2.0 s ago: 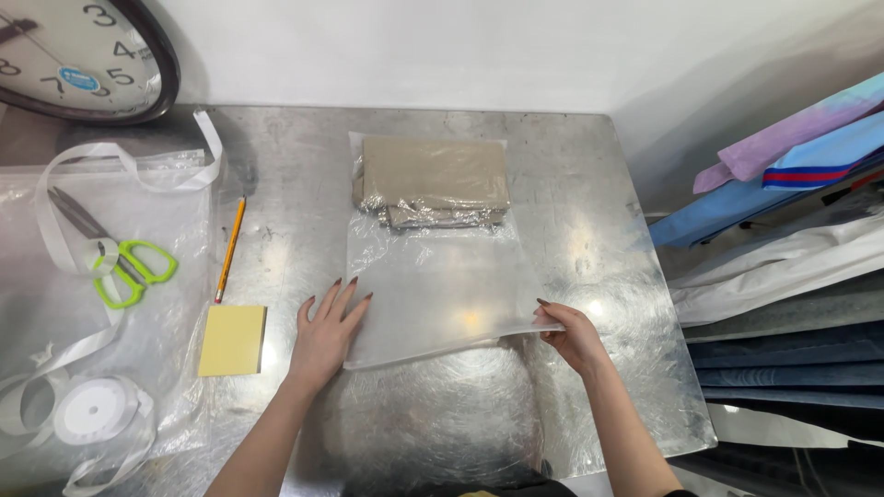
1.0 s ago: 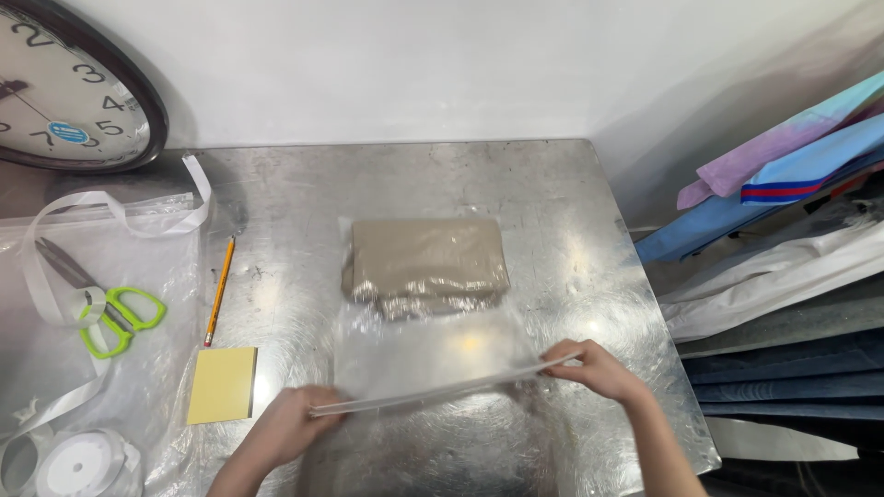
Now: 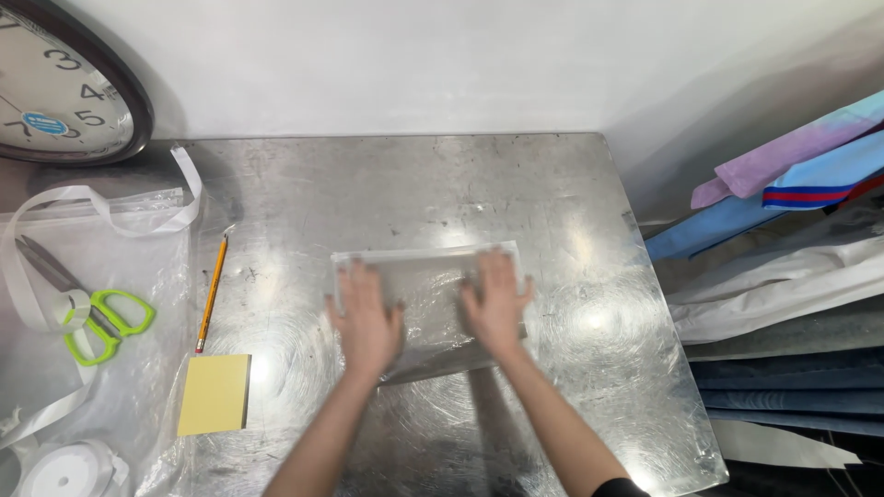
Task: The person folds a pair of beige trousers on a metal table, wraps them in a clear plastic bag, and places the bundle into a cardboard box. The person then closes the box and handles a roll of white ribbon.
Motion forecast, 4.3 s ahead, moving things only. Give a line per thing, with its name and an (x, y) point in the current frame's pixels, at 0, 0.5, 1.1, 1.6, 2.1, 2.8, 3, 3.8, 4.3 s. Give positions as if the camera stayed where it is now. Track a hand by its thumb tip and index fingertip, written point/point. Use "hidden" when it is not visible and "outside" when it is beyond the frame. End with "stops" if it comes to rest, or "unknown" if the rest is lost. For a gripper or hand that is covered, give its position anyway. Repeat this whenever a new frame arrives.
beige trousers in clear plastic bag: (430, 312) (433, 308) (438, 304) (432, 316) (435, 319) (443, 384) stops
left hand: (395, 307)/(374, 271) (418, 315)/(402, 281) (419, 310)/(408, 278) (347, 400)/(352, 361) (339, 388)/(352, 372) (339, 341)/(343, 344) (334, 325)/(332, 310) (426, 393)/(411, 354) (375, 412)/(335, 382)
right hand: (464, 289)/(478, 255) (481, 303)/(496, 273) (453, 295)/(461, 267) (514, 379)/(508, 335) (537, 355)/(528, 344) (511, 313)/(510, 307) (505, 293)/(513, 275) (448, 367)/(460, 331) (526, 368)/(546, 350)

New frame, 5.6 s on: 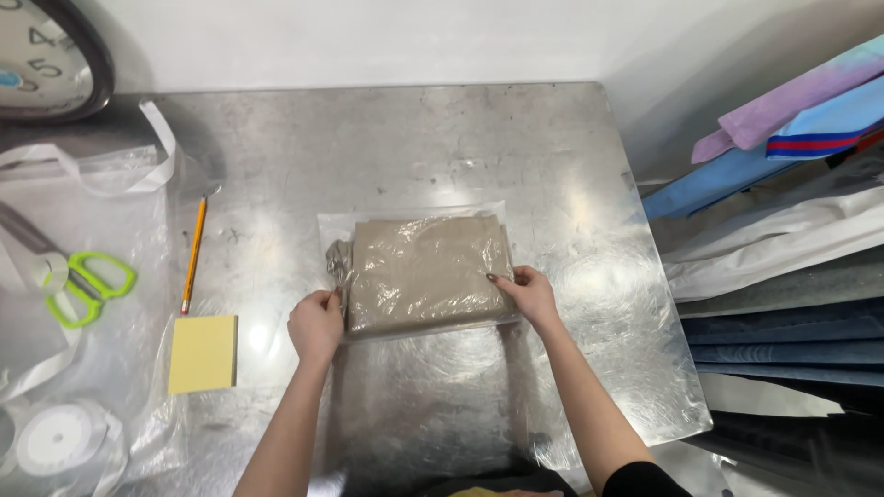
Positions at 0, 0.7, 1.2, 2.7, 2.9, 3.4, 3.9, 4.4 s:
beige trousers in clear plastic bag: (421, 272) (356, 240) (293, 236) stops
left hand: (334, 297)/(337, 300) (255, 267)/(260, 270) (197, 265)/(167, 256) (282, 279)/(258, 265) (304, 333)/(283, 315) outside/(321, 488) outside outside
right hand: (488, 279)/(503, 274) (420, 235)/(434, 232) (342, 219)/(376, 193) (388, 262)/(398, 245) (419, 316)/(429, 298) outside/(478, 489) outside outside

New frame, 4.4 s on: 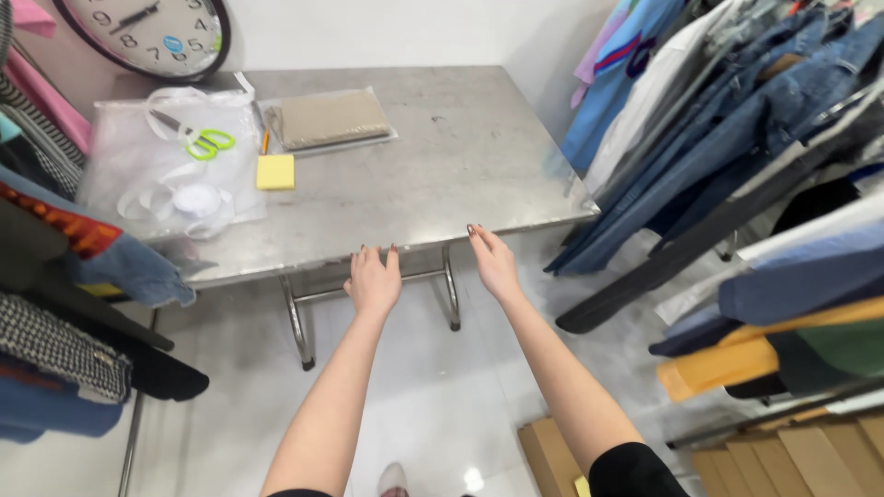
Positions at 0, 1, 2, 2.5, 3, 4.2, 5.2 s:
left hand: (392, 242)/(381, 248) (746, 422)/(714, 396) outside outside outside outside outside
right hand: (473, 227)/(472, 226) outside outside outside outside outside outside

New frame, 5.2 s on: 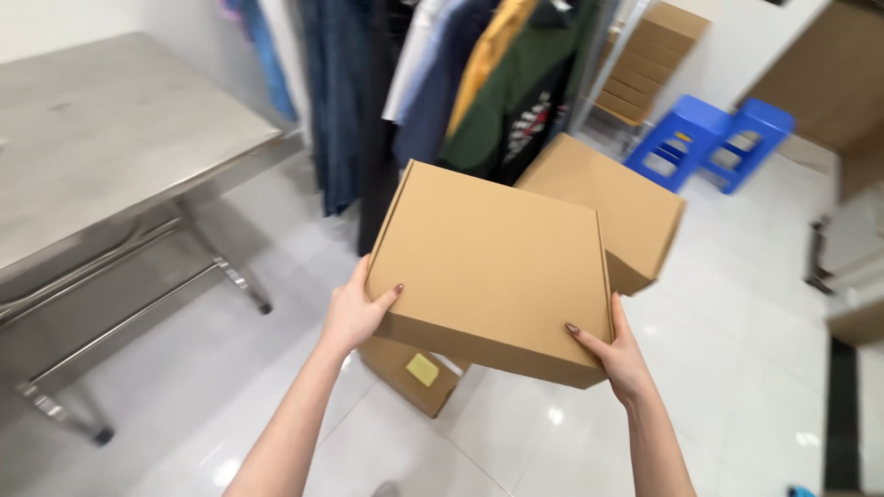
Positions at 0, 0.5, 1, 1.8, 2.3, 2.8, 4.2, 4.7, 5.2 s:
brown cardboard box with hinged lid: (495, 269) (238, 344) (69, 303) (90, 154) (96, 104) (38, 19) (75, 61) (96, 91) (82, 89)
left hand: (404, 286)/(375, 254) (51, 463)/(33, 416) outside outside outside outside outside outside outside
right hand: (555, 328)/(612, 291) (323, 385)/(376, 314) (128, 320)/(190, 246) (132, 127)/(162, 98) (125, 57)/(149, 49) outside outside (134, 16)/(115, 7) (137, 14)/(125, 12)

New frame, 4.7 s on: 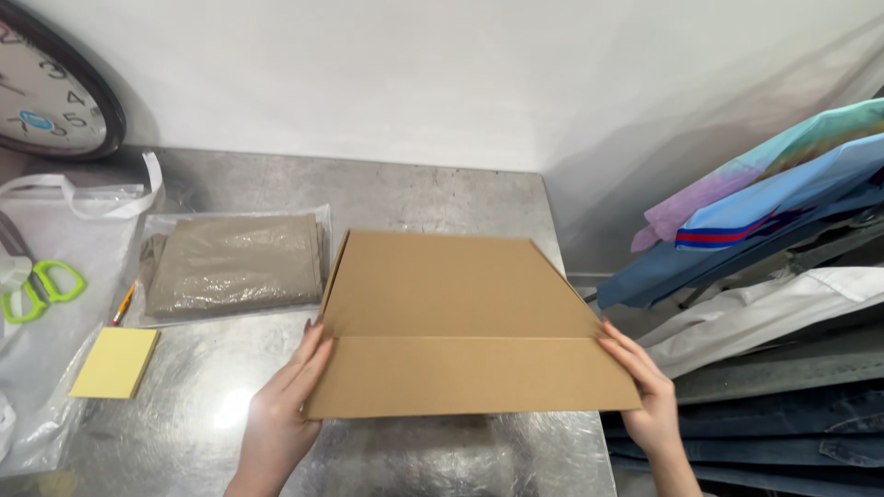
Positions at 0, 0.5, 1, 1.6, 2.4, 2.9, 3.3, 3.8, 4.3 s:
beige trousers in clear plastic bag: (233, 265) (233, 265) (233, 265) (233, 265) (250, 267) (255, 268) (253, 264) (250, 264) (328, 236)
brown cardboard box with hinged lid: (463, 320) (449, 280) (445, 201) (443, 202) (449, 196) stops
left hand: (307, 392)/(330, 344) (315, 315)/(334, 305) (331, 20)/outside (381, 92)/(325, 70) (174, 272)/(144, 279) (155, 271)/(143, 288) (162, 264)/(160, 281) (145, 273)/(150, 278) (219, 238)/(225, 247)
right hand: (615, 379)/(598, 342) (604, 315)/(591, 302) (602, 54)/(608, 32) (537, 89)/(586, 74) (274, 252)/(304, 214) (289, 242)/(329, 224) (281, 236)/(318, 240) (286, 239)/(311, 240) (401, 201)/(415, 197)

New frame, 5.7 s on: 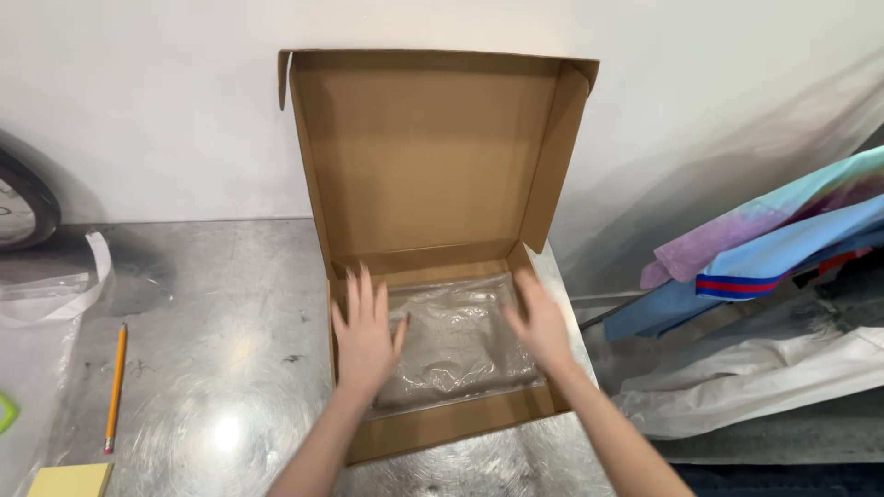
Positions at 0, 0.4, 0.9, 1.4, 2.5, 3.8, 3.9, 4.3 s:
brown cardboard box with hinged lid: (435, 262) (439, 263) (439, 268) (465, 324) (450, 373) (473, 358) (467, 355) (452, 284)
left hand: (405, 316)/(380, 287) (345, 205)/(299, 185) (312, 217)/(313, 223) (340, 346)/(293, 311) outside/(317, 487) (270, 451)/(316, 392) (262, 415)/(308, 367) (256, 265)/(278, 277)
right hand: (505, 303)/(518, 273) (542, 185)/(567, 173) (557, 204)/(552, 209) (571, 299)/(580, 278) (600, 480)/(596, 421) (673, 362)/(648, 321) (675, 340)/(648, 303) (642, 236)/(623, 230)

